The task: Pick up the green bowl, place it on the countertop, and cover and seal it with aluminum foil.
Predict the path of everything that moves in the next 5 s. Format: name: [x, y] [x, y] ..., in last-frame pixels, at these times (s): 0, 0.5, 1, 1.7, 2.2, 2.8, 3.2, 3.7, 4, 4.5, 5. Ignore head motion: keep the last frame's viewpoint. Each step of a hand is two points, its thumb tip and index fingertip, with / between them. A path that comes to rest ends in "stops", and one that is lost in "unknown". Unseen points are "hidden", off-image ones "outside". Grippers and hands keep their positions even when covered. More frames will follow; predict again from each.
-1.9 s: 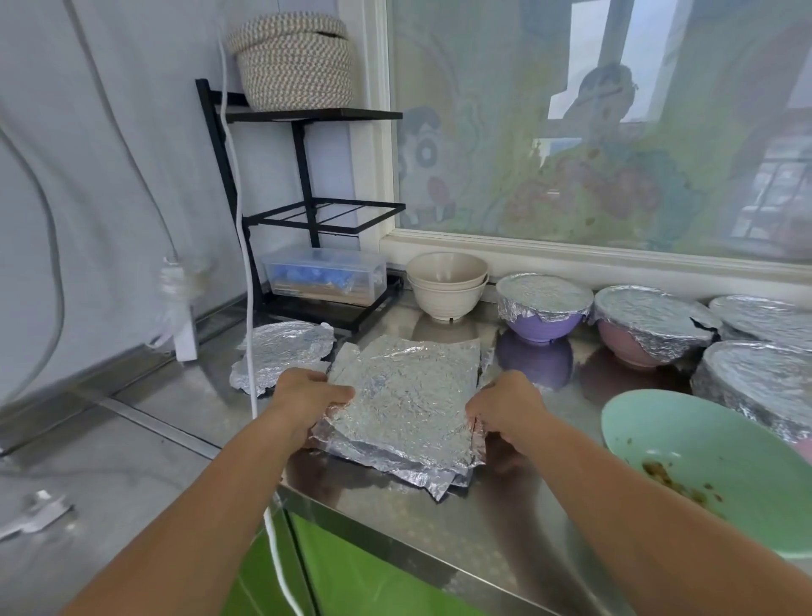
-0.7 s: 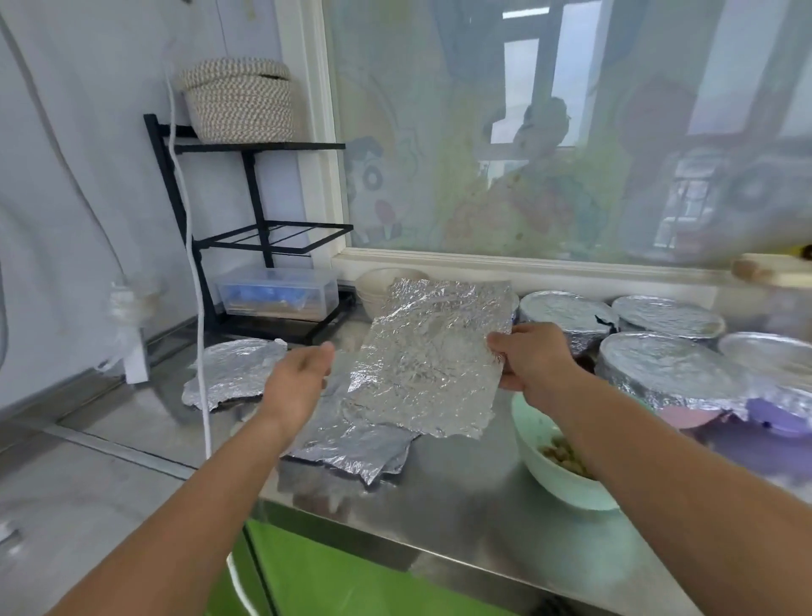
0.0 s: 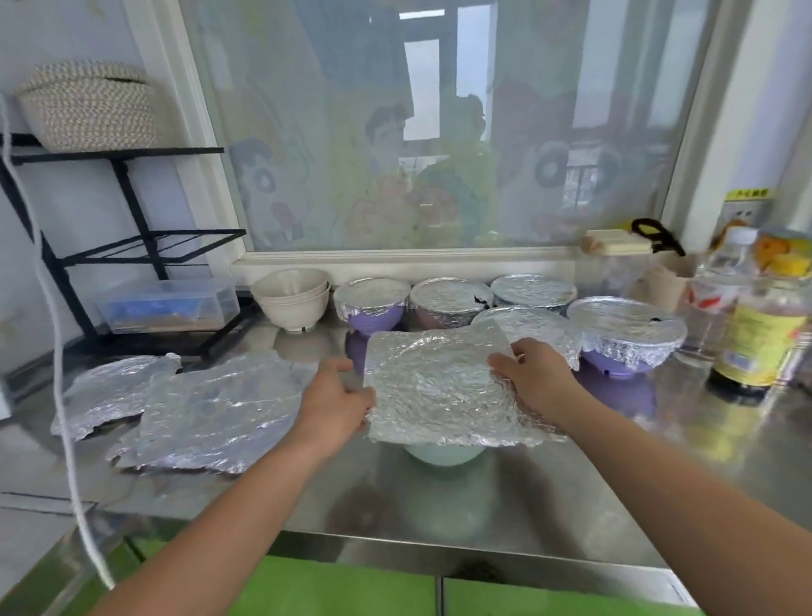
green bowl: [445, 452] hidden hidden hidden hidden [451, 451] [451, 452] [453, 425] stops
aluminum foil sheet: [447, 386] [448, 412] [453, 417] [452, 394] [450, 403] [449, 402] [447, 401] [438, 389] [447, 395] [448, 405] [447, 403]
left hand: [371, 389]/[353, 365] [445, 455]/[434, 360] [456, 378]/[440, 359] [429, 380]/[399, 387] [434, 379]/[432, 366] [394, 370]/[395, 361] [393, 377]/[405, 379] [455, 341]/[459, 348] [445, 345]/[448, 359] [403, 355]/[416, 363] [453, 474]/[408, 354]
right hand: [490, 354]/[504, 373] [460, 366]/[473, 328] [466, 403]/[464, 360] [444, 406]/[501, 366] [464, 382]/[481, 361] [499, 361]/[489, 375] [490, 365]/[495, 366] [418, 377]/[491, 338] [430, 400]/[497, 372] [501, 386]/[512, 373] [477, 378]/[496, 365]

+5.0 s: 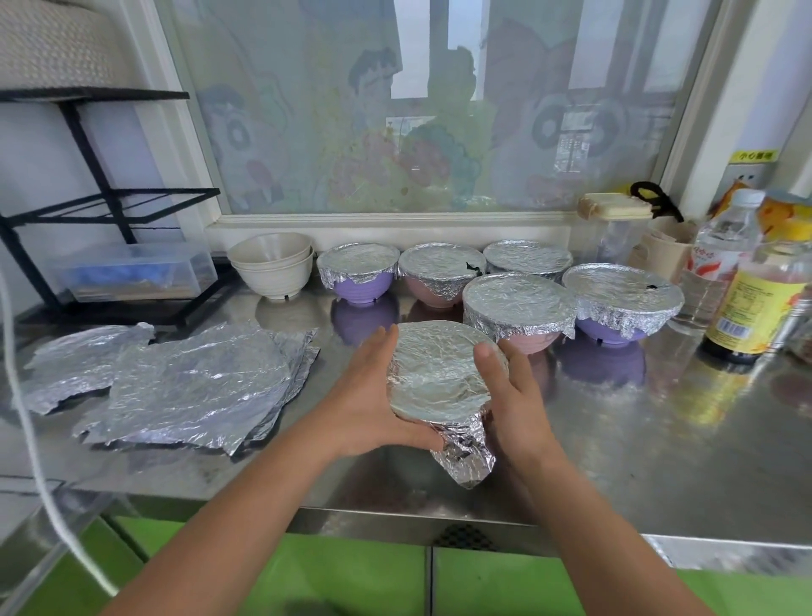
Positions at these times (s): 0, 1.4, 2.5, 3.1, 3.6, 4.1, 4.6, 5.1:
green bowl: [439, 396] [440, 393] [437, 393] [435, 394] [432, 394] [439, 398] [430, 404] [429, 416]
left hand: [446, 446]/[397, 322] [416, 446]/[392, 329] [430, 439]/[391, 352] [432, 454]/[379, 342] [419, 314]/[426, 314] [391, 328]/[395, 339] [414, 319]/[419, 335] [402, 307]/[404, 304]
right hand: [472, 347]/[491, 333] [457, 442]/[474, 349] [453, 441]/[469, 351] [447, 457]/[470, 347] [410, 386]/[483, 333] [503, 351]/[503, 353] [472, 359]/[492, 336] [472, 340]/[505, 314]

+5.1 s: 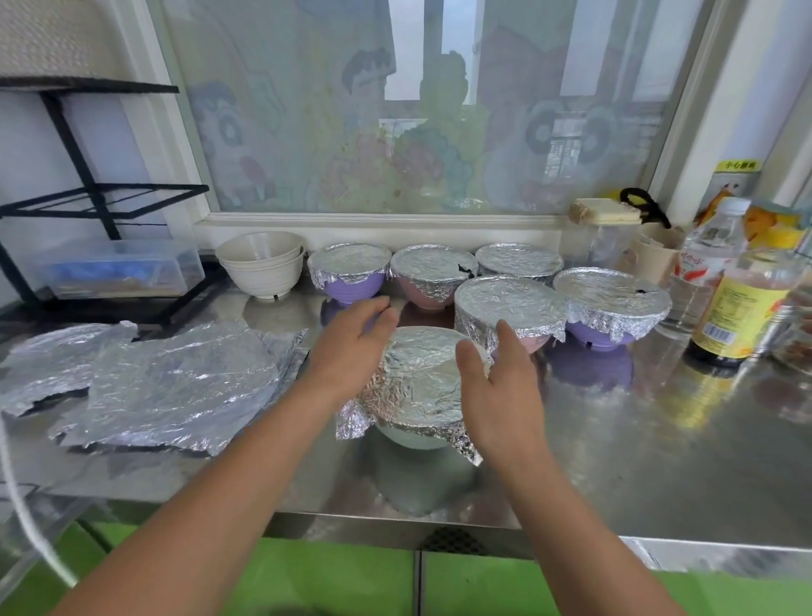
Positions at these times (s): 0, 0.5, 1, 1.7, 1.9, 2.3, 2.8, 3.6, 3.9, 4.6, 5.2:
green bowl: [420, 419] [416, 416] [418, 416] [423, 413] [418, 405] [413, 407] [416, 405] [415, 405] [417, 407] [424, 408] [427, 401]
left hand: [394, 308]/[396, 305] [361, 310]/[377, 320] [323, 338]/[359, 336] [308, 306]/[366, 314] [331, 322]/[381, 334] [316, 347]/[364, 340] [345, 307]/[388, 329] [345, 329]/[388, 343] [346, 327]/[352, 320] [425, 422]/[420, 415] [413, 407]/[411, 404]
right hand: [465, 342]/[497, 317] [465, 361]/[477, 336] [481, 345]/[460, 339] [503, 383]/[501, 356] [491, 366]/[500, 347] [489, 341]/[475, 338] [497, 361]/[483, 343] [497, 361]/[489, 344] [493, 357]/[486, 336] [435, 416]/[432, 411] [428, 404]/[431, 401]

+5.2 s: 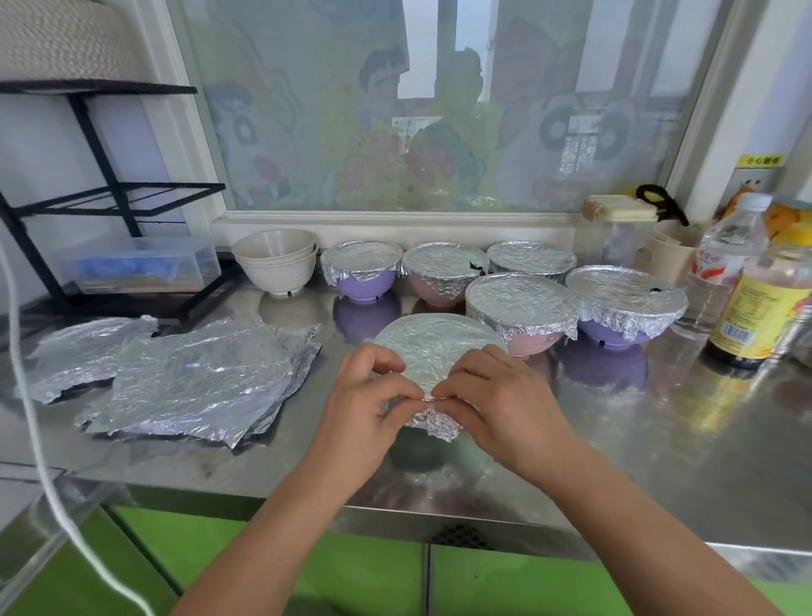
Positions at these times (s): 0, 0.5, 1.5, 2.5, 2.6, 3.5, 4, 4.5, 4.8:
green bowl: [436, 395] [439, 396] [444, 395] [445, 389] [447, 389] [448, 390] [448, 391] [451, 393] [454, 395]
aluminum foil sheet: [436, 359] [438, 357] [446, 355] [445, 354] [449, 354] [451, 354] [448, 353] [450, 353] [455, 353]
left hand: [423, 401]/[420, 398] [430, 396]/[424, 391] [440, 394]/[433, 396] [445, 398]/[438, 397] [438, 397]/[431, 398] [454, 404]/[445, 393] [447, 402]/[434, 388] [445, 403]/[432, 393] [451, 399]/[442, 397]
right hand: [438, 398]/[440, 395] [440, 396]/[439, 392] [445, 396]/[446, 397] [448, 396]/[452, 401] [454, 399]/[454, 395] [468, 391]/[469, 393] [467, 388]/[470, 392] [464, 393]/[469, 395] [452, 396]/[457, 397]

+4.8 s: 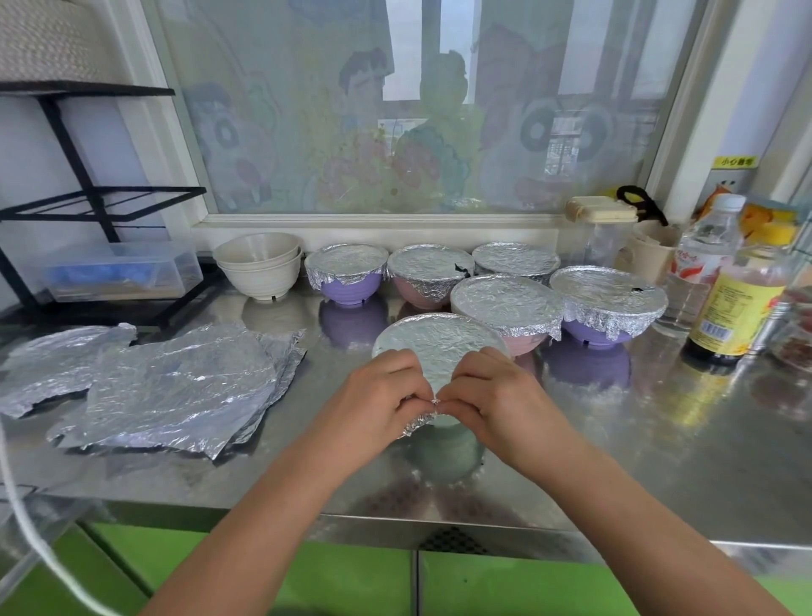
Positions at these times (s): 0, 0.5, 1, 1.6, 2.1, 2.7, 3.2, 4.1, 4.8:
left hand: [436, 403]/[426, 401] [445, 407]/[431, 400] [431, 405]/[416, 396] [433, 415]/[423, 401] [425, 419]/[415, 404] [440, 424]/[430, 410] [438, 424]/[437, 408] [431, 408]/[421, 405] [454, 418]/[445, 410]
right hand: [436, 400]/[441, 401] [451, 395]/[454, 400] [452, 402]/[455, 402] [451, 398]/[455, 403] [449, 395]/[456, 404] [442, 403]/[448, 408] [454, 402]/[456, 405] [466, 409]/[466, 401] [464, 405]/[466, 409]

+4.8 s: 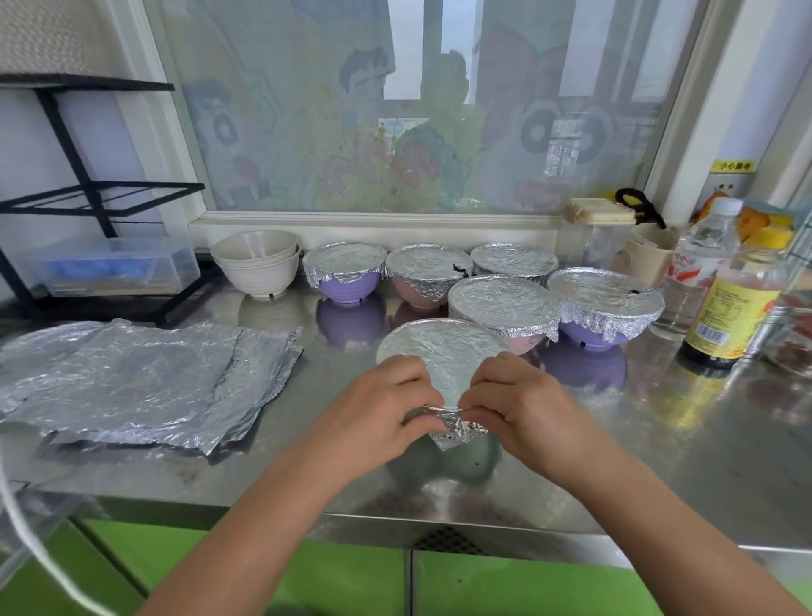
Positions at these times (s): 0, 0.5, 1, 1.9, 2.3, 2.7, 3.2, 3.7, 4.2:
green bowl: [443, 400] [447, 399] [451, 398] [449, 398] [454, 399] [455, 398] [460, 402] [457, 403] [433, 399]
aluminum foil sheet: [444, 363] [447, 362] [451, 362] [451, 363] [456, 364] [456, 366] [459, 368] [457, 373] [431, 366]
left hand: [450, 418]/[441, 409] [435, 407]/[429, 406] [439, 415]/[432, 409] [441, 411]/[427, 409] [453, 416]/[437, 413] [447, 421]/[424, 409] [459, 432]/[447, 347] [402, 334]/[421, 336] [337, 339]/[361, 335]
right hand: [460, 404]/[462, 409] [464, 404]/[468, 409] [472, 409]/[477, 407] [465, 415]/[471, 404] [461, 416]/[465, 407] [464, 412]/[471, 415] [471, 418]/[473, 412] [508, 322]/[501, 320] [511, 319]/[494, 314]

